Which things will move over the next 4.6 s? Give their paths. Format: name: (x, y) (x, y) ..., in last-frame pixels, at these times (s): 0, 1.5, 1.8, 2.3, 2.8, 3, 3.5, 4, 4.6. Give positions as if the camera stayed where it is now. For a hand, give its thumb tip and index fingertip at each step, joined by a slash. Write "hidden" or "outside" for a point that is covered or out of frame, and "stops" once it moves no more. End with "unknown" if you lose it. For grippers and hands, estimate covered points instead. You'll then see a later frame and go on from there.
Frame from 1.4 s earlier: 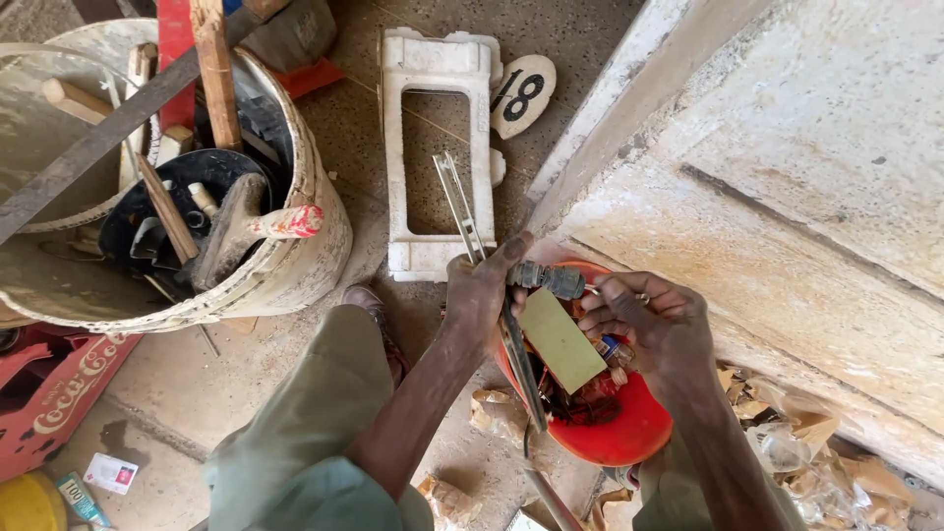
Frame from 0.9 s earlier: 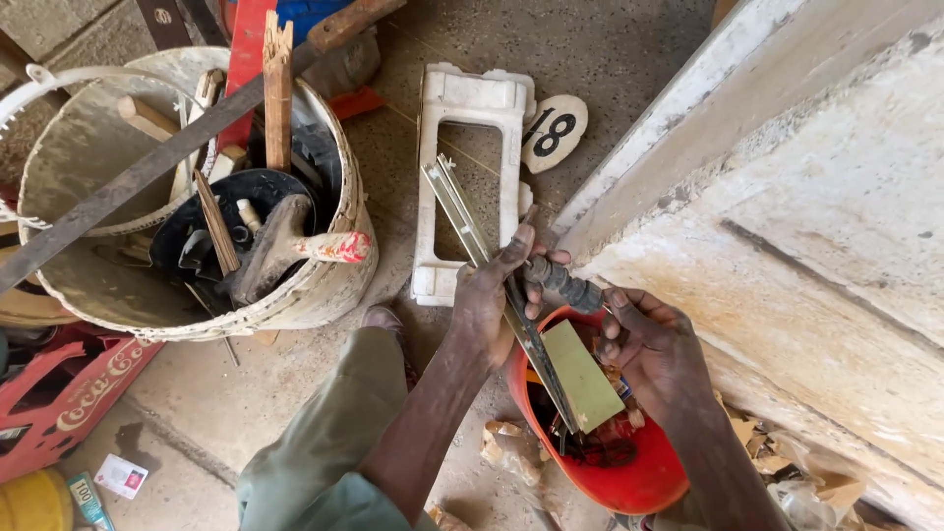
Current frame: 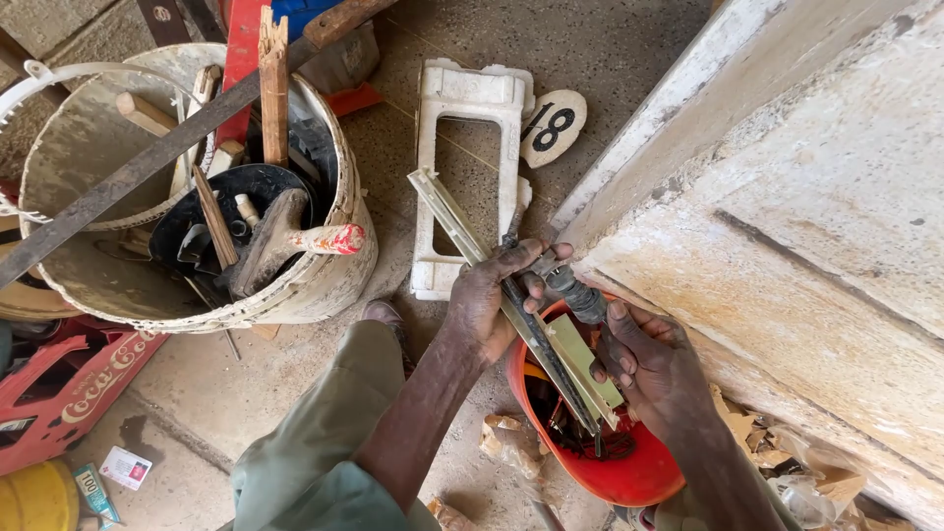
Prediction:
bundle of thin metal strips: (504, 292) (515, 299) (518, 298) (548, 321) (525, 289) (515, 269) (521, 267) (513, 269) (524, 275)
dark ribbed rubber piece with wire hooks: (569, 288) (601, 312) (587, 296) (606, 278) (588, 247) (580, 226) (584, 222) (574, 228) (582, 234)
small green notebook: (581, 366) (581, 366) (581, 366) (581, 366) (581, 366) (580, 367) (606, 349) (577, 352) (657, 376)
long dark metal file: (552, 358) (539, 368) (528, 382) (548, 390) (538, 361) (532, 354) (535, 350) (526, 342) (532, 357)
left hand: (535, 248)/(542, 251) (542, 248)/(570, 251) (575, 294)/(562, 307) (609, 323)/(593, 316) (590, 283)/(578, 274) (579, 263)/(569, 267) (578, 262)/(568, 265) (573, 269)/(557, 264) (579, 271)/(572, 278)
right hand: (611, 307)/(585, 307) (615, 310)/(581, 314) (587, 305)/(577, 313) (592, 285)/(582, 294) (632, 327)/(619, 320) (601, 386)/(620, 392) (641, 312)/(637, 323) (583, 371)/(589, 394) (692, 402)/(691, 402)

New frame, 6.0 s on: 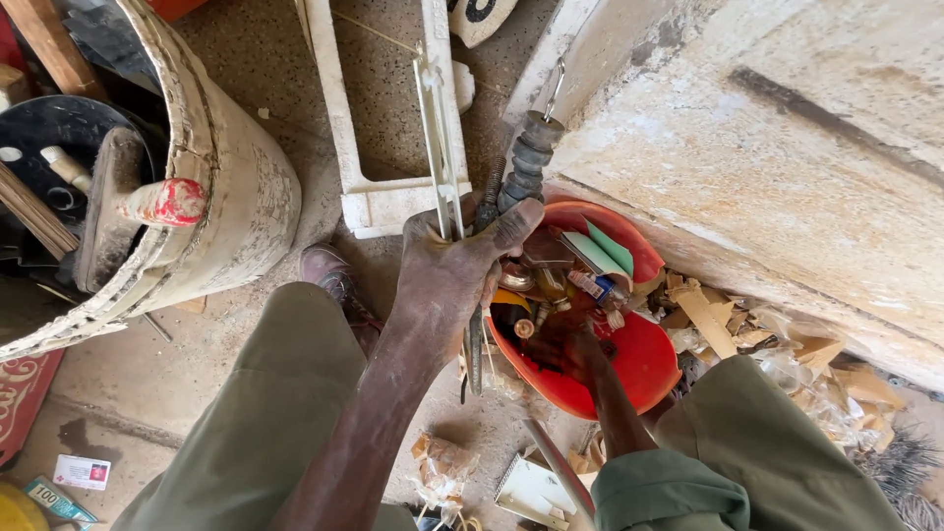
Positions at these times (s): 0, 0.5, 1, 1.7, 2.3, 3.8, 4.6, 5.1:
bundle of thin metal strips: (453, 221) (464, 247) (452, 247) (442, 231) (455, 246) (372, 216) (387, 216) (369, 213)
dark ribbed rubber piece with wire hooks: (528, 162) (539, 197) (530, 196) (499, 166) (499, 171) (398, 141) (424, 142) (397, 137)
white plastic pipe fitting: hidden hidden hidden (585, 270) (572, 240) (460, 292) (464, 279) (466, 290)
left hand: (521, 202)/(528, 225) (547, 232)/(536, 227) (534, 235)/(524, 227) (510, 218)/(501, 247) (516, 210)/(515, 246) (443, 179)/(407, 199) (460, 191)/(448, 216) (440, 173)/(392, 213)
right hand: (548, 327)/(543, 321) (545, 334)/(546, 337) (540, 337)/(538, 343) (594, 256)/(581, 251) (580, 254)/(588, 220) (470, 351)/(472, 286) (489, 300)/(462, 319) (460, 345)/(469, 266)

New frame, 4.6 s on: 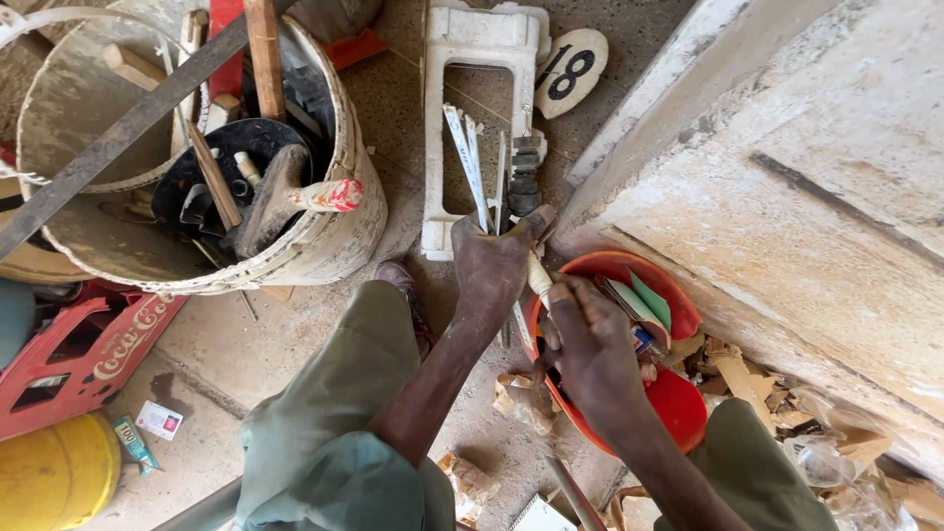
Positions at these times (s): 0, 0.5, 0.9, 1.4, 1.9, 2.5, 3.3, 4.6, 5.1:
bundle of thin metal strips: (485, 224) (474, 219) (463, 217) (458, 213) (459, 215) (463, 178) (476, 179) (514, 188) (543, 229)
dark ribbed rubber piece with wire hooks: (524, 174) (507, 168) (494, 170) (487, 162) (487, 165) (496, 130) (503, 134) (570, 148) (609, 174)
white plastic pipe fitting: (538, 277) (540, 284) (540, 275) (531, 264) (536, 271) (534, 241) (539, 244) (542, 265) (540, 288)
left hand: (544, 213)/(531, 231) (533, 196)/(489, 223) (520, 194)/(473, 217) (520, 194)/(492, 216) (517, 198)/(500, 221) (532, 172)/(508, 188) (532, 162)/(497, 171) (585, 181)/(570, 194) (606, 224)/(594, 227)
right hand: (558, 291)/(534, 305) (535, 314)/(545, 265) (541, 309)/(551, 258) (560, 292)/(553, 273) (571, 283)/(545, 278) (576, 253)/(541, 259) (558, 263)/(536, 265) (605, 225)/(583, 216) (632, 206)/(578, 225)

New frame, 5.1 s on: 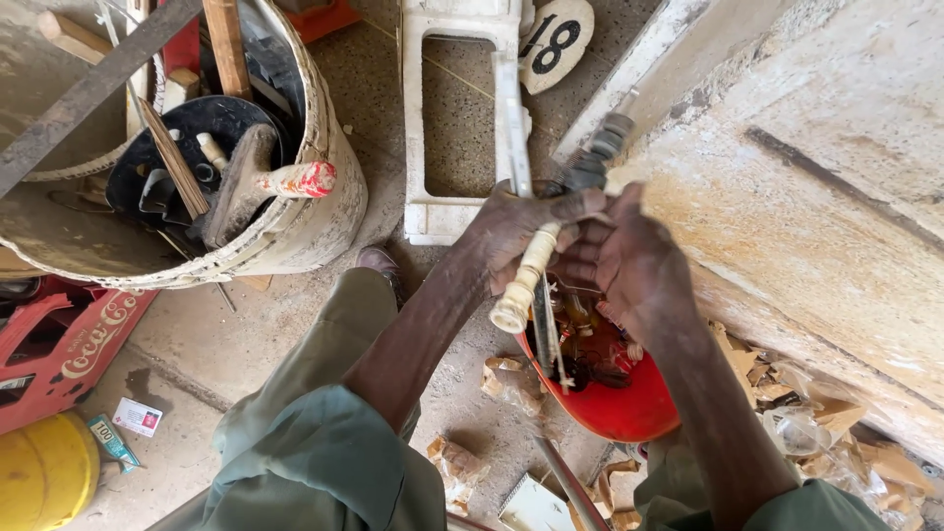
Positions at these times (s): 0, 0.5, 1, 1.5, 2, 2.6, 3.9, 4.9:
bundle of thin metal strips: (529, 214) (487, 198) (468, 190) (460, 187) (482, 187) (463, 171) (580, 313) (534, 255)
dark ribbed rubber piece with wire hooks: (597, 155) (509, 107) (479, 121) (473, 130) (501, 128) (487, 99) (677, 264) (610, 239)
white plastic pipe fitting: (527, 276) (495, 218) (502, 204) (518, 211) (540, 235) (525, 217) (543, 367) (518, 317)
long dark metal file: hidden (528, 279) (520, 265) (510, 247) (518, 252) (509, 242) (617, 267) (857, 342)
left hand: (594, 208)/(582, 212) (528, 134)/(541, 154) (506, 130)/(508, 152) (500, 132)/(492, 165) (525, 148)/(533, 184) (522, 131)/(511, 143) (657, 329)/(649, 333) (581, 284)/(558, 254)
right hand: (622, 189)/(566, 209) (540, 268)/(525, 251) (531, 265)/(552, 248) (527, 276)/(540, 259) (523, 281)/(542, 274) (514, 282)/(523, 268) (704, 227)/(690, 238) outside

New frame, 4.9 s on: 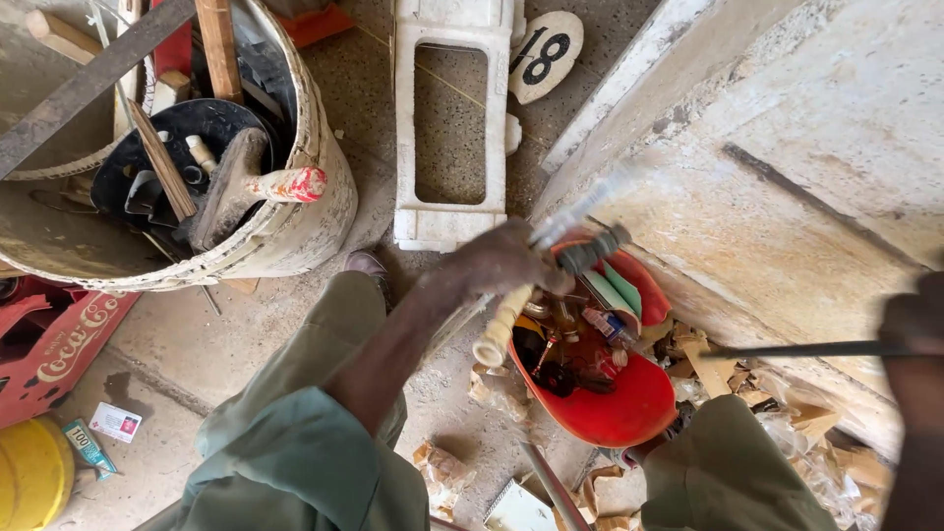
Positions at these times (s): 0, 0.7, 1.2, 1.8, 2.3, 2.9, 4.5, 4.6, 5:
bundle of thin metal strips: (519, 263) (493, 215) (535, 252) (495, 240) (500, 229) (499, 222) (536, 337) stops
dark ribbed rubber piece with wire hooks: (593, 248) (593, 189) (688, 217) (567, 273) (548, 281) (571, 292) (666, 245) (664, 243) (638, 247)
white plastic pipe fitting: (503, 323) (494, 284) (538, 319) (550, 222) (522, 262) (536, 290) (535, 251) stops
left hand: (564, 292)/(543, 262) (564, 227)/(542, 216) (603, 278)/(599, 274) (535, 192)/(535, 212) (558, 187)/(553, 207) (552, 212)/(553, 224) (518, 254)/(505, 214) (511, 222)/(515, 212) (511, 225)/(502, 221)
right hand: outside (649, 176)/(589, 195) (687, 211)/(677, 195) (527, 282)/(523, 269) (511, 293)/(514, 308) (524, 273)/(526, 286) (659, 222)/(640, 220) (659, 223)/(640, 212) (687, 202)/(634, 222)

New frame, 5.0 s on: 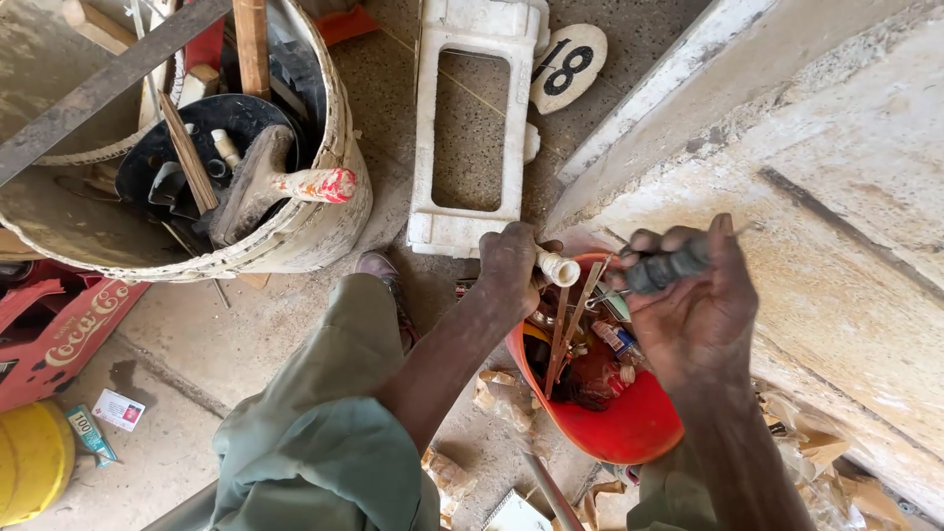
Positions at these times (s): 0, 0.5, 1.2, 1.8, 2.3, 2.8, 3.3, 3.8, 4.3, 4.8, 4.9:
dark ribbed rubber piece with wire hooks: (671, 265) (630, 280) (543, 256) (551, 256) (539, 271) (559, 312) (551, 301) hidden hidden hidden hidden
white plastic pipe fitting: (556, 267) (569, 278) (496, 180) (522, 165) (542, 165) (637, 250) (635, 246) (627, 259) (635, 255) (631, 257) (632, 245)
left hand: (531, 234)/(520, 230) (544, 239)/(536, 240) (492, 163)/(523, 170) (521, 162)/(554, 185) (537, 166)/(578, 192) (617, 197)/(634, 260) (626, 218)/(603, 290) (615, 214)/(593, 281) (618, 221)/(599, 294) (616, 218)/(601, 293) (616, 213)/(605, 287)
right hand: (725, 223)/(669, 241) (662, 266)/(625, 252) (541, 290)/(551, 245) (570, 265)/(548, 266) (614, 255)/(569, 246) (620, 247)/(626, 220) (669, 234)/(661, 221) (662, 244)/(658, 238) (661, 232)/(653, 234) (657, 235)/(653, 255) (655, 235)/(642, 246)

